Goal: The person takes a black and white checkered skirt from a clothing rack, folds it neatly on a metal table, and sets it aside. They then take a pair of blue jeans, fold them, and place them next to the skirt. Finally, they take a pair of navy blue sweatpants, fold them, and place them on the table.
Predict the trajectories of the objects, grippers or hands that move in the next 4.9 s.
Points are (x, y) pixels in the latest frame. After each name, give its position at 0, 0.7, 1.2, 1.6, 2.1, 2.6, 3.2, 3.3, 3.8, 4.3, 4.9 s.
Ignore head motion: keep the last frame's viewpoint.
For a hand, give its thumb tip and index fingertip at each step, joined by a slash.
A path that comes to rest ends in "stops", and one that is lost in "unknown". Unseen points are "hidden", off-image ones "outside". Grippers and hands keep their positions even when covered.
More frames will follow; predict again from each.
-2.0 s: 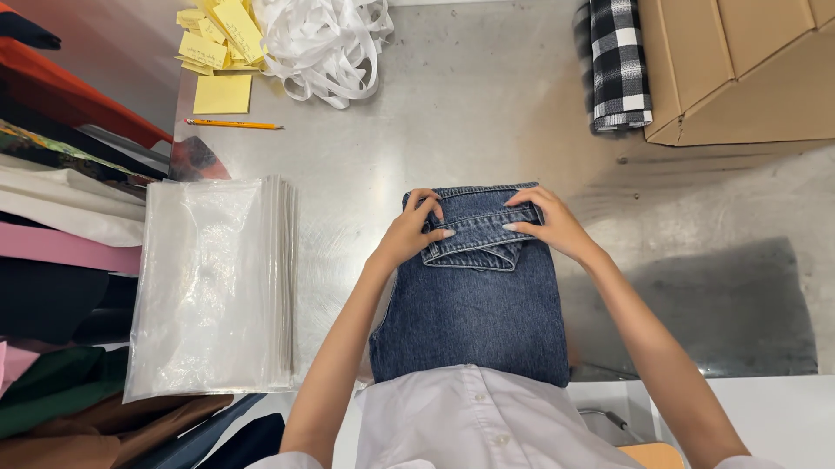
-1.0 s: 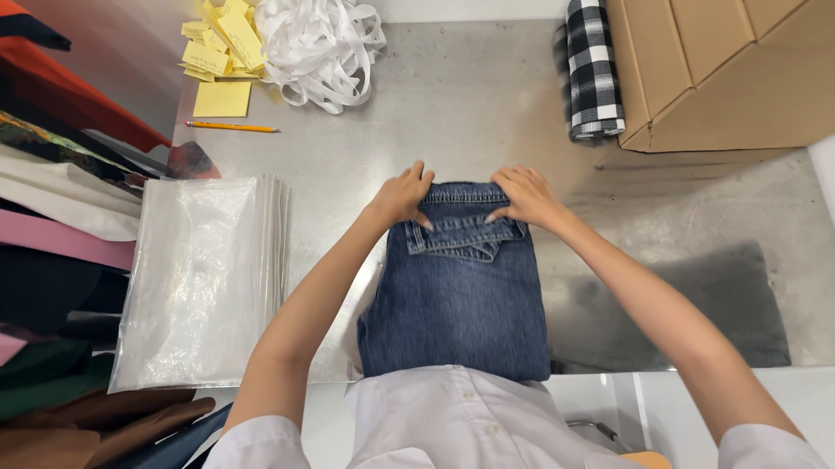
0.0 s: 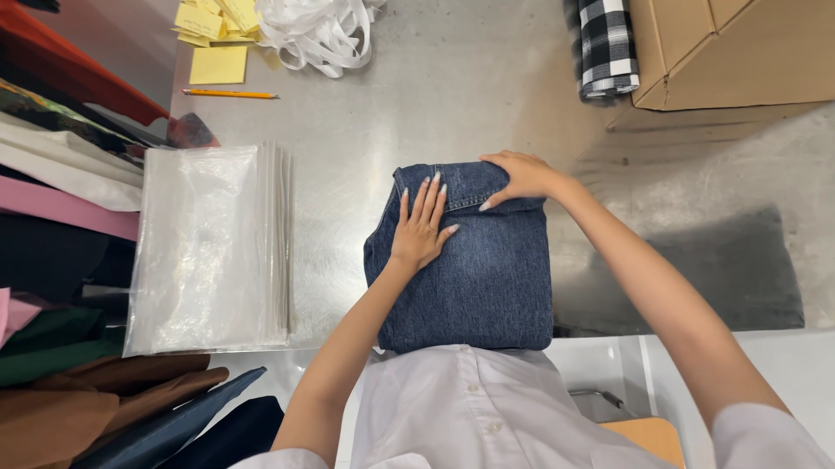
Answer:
blue denim jeans: (463, 257) (458, 252) (458, 228) (451, 230) (451, 244) (458, 234) (467, 228) (467, 228) (469, 234) (463, 224) (464, 249)
left hand: (458, 226)/(446, 189) (436, 213)/(439, 162) (431, 156)/(434, 145) (430, 199)/(433, 171) (428, 222)/(432, 161) (438, 194)/(437, 150) (465, 210)/(455, 176) (463, 202)/(454, 175) (451, 214)/(445, 168) (439, 192)/(450, 142) (441, 254)/(452, 231)
right hand: (482, 209)/(478, 159) (478, 206)/(473, 164) (478, 181)/(457, 136) (452, 202)/(441, 148) (460, 215)/(451, 160) (470, 194)/(462, 145) (488, 187)/(479, 156) (485, 201)/(476, 155) (489, 208)/(483, 166) (487, 189)/(485, 143) (477, 227)/(479, 182)

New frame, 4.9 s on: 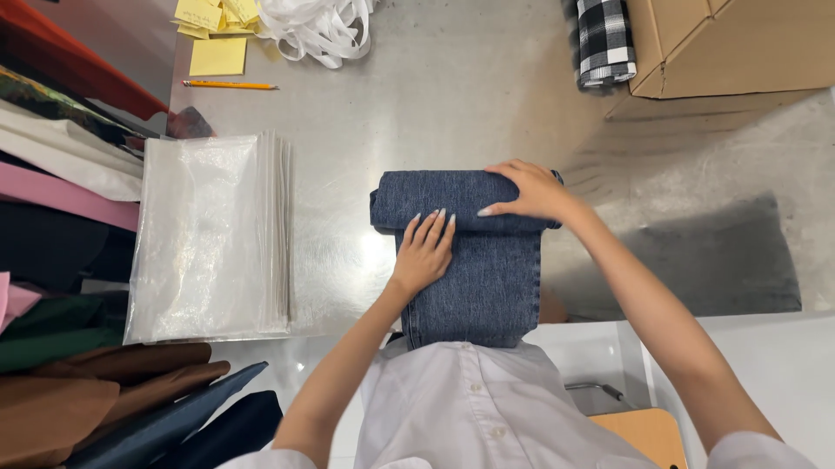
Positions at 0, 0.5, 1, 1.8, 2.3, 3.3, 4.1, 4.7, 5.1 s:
blue denim jeans: (470, 237) (466, 245) (465, 204) (468, 190) (471, 177) (491, 83) outside (537, 21) (537, 21)
left hand: (447, 243)/(458, 219) (464, 241)/(455, 187) (451, 188)/(461, 147) (458, 210)/(461, 192) (452, 195)/(467, 139) (472, 130)/(478, 104) (448, 90)/(458, 86) (300, 244)/(320, 230) outside/(143, 459)
right hand: (483, 214)/(484, 170) (481, 249)/(479, 184) (490, 193)/(482, 149) (486, 202)/(479, 143) (488, 202)/(488, 157) (485, 149)/(489, 111) (527, 45)/(555, 7) (534, 313)/(542, 299) outside

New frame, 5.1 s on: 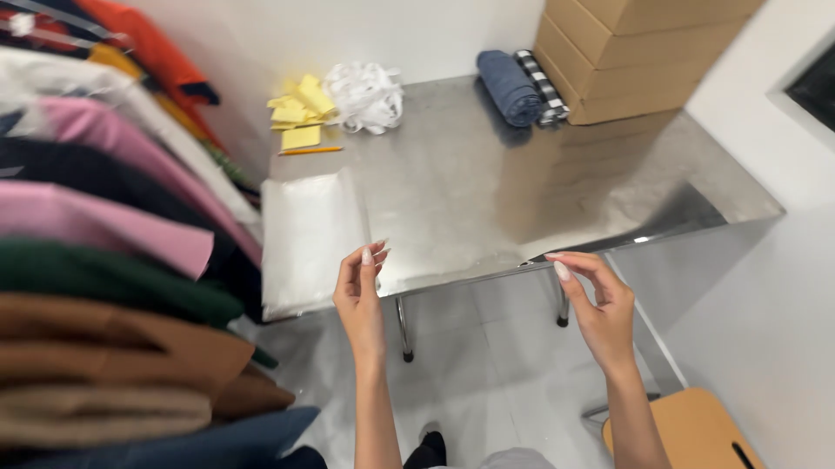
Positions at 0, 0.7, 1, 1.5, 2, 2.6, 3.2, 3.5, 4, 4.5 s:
navy sweatpants with white stripes: (303, 459) (303, 459) (303, 459) (303, 459) (90, 415) (209, 415) (335, 417) (420, 377) (500, 360) (533, 384)
left hand: (367, 253)/(377, 246) outside outside outside outside outside (191, 456)/(206, 458) outside/(360, 412) (429, 402)/(414, 387) outside
right hand: (558, 269)/(554, 260) (397, 387)/(387, 379) (213, 431)/(206, 426) (27, 410)/(24, 408) outside (155, 457)/(103, 410) outside/(221, 468) (410, 412)/(398, 392) (655, 416)/(656, 409) outside

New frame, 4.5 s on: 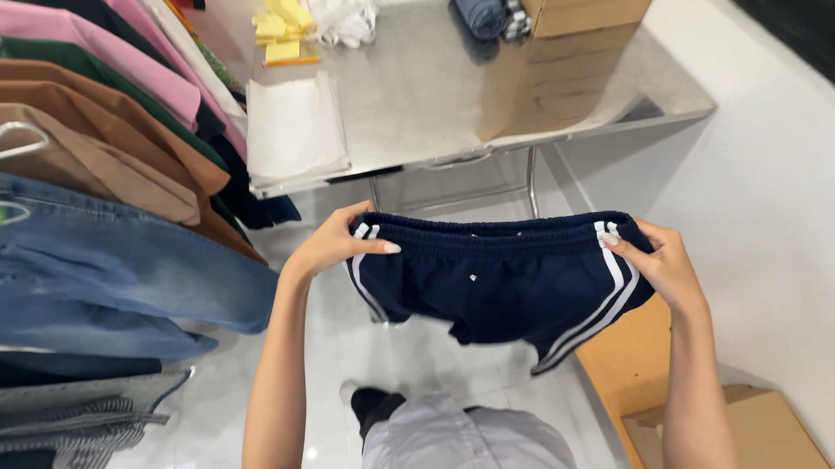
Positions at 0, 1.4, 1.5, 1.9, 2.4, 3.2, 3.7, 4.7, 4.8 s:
navy sweatpants with white stripes: (493, 280) (440, 260) (433, 249) (452, 250) (462, 246) (442, 162) (437, 122) (441, 139) (441, 139)
left hand: (397, 246)/(363, 234) (403, 252)/(436, 258) (396, 244)/(442, 249) (432, 254)/(390, 200) (462, 230)/(445, 174) (416, 122)/(416, 117) (409, 75)/(411, 71) (408, 64)/(410, 69) (417, 63)/(410, 74)
right hand: (605, 238)/(614, 249) (421, 303)/(453, 243) (417, 277)/(457, 220) (487, 228)/(495, 207) (496, 197)/(504, 173) (483, 102)/(478, 83) (457, 70)/(457, 60) (454, 71)/(444, 63) (457, 71)/(446, 66)

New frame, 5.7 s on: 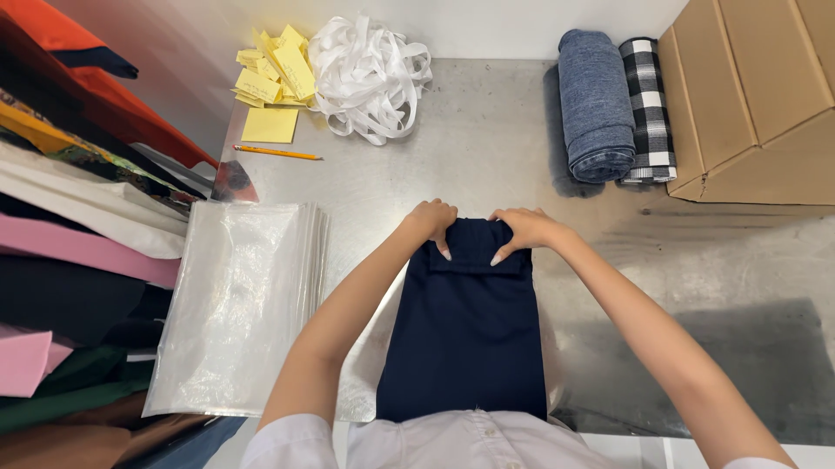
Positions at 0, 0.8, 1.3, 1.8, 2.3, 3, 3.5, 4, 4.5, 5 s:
left hand: (447, 261)/(449, 223) (445, 234)/(447, 234) (452, 265)/(451, 224) (445, 260)/(461, 216) (457, 257)/(463, 247) (456, 273)/(460, 261) (455, 278)/(450, 234) (460, 280)/(454, 236) (458, 286)/(443, 235) (445, 284)/(439, 236)
right hand: (490, 266)/(489, 222) (506, 236)/(499, 236) (500, 268)/(493, 222) (496, 263)/(490, 219) (502, 262)/(491, 246) (487, 274)/(474, 229) (483, 290)/(474, 235) (516, 295)/(494, 238) (511, 281)/(494, 233) (501, 295)/(493, 244)

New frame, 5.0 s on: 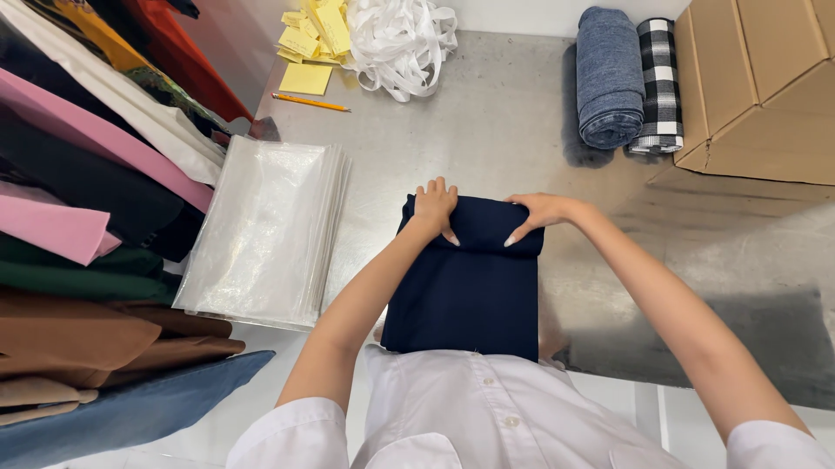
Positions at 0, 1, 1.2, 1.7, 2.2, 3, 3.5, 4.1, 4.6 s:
navy sweatpants with white stripes: (467, 274) (473, 276) (475, 278) (469, 265) (475, 264) (473, 264) (477, 270) (489, 267) (490, 270)
left hand: (452, 243)/(450, 198) (456, 244)/(452, 231) (466, 229)/(459, 191) (459, 221)/(459, 180) (452, 224)/(457, 196) (485, 222)/(473, 187) (472, 245)/(476, 200) (472, 252)/(479, 227) (479, 232)/(476, 182)
right hand: (503, 246)/(500, 205) (510, 242)/(508, 214) (503, 255)/(498, 212) (496, 239)/(491, 187) (523, 232)/(508, 189) (523, 248)/(514, 209) (503, 252)/(499, 202) (509, 250)/(505, 222) (509, 250)/(503, 197)

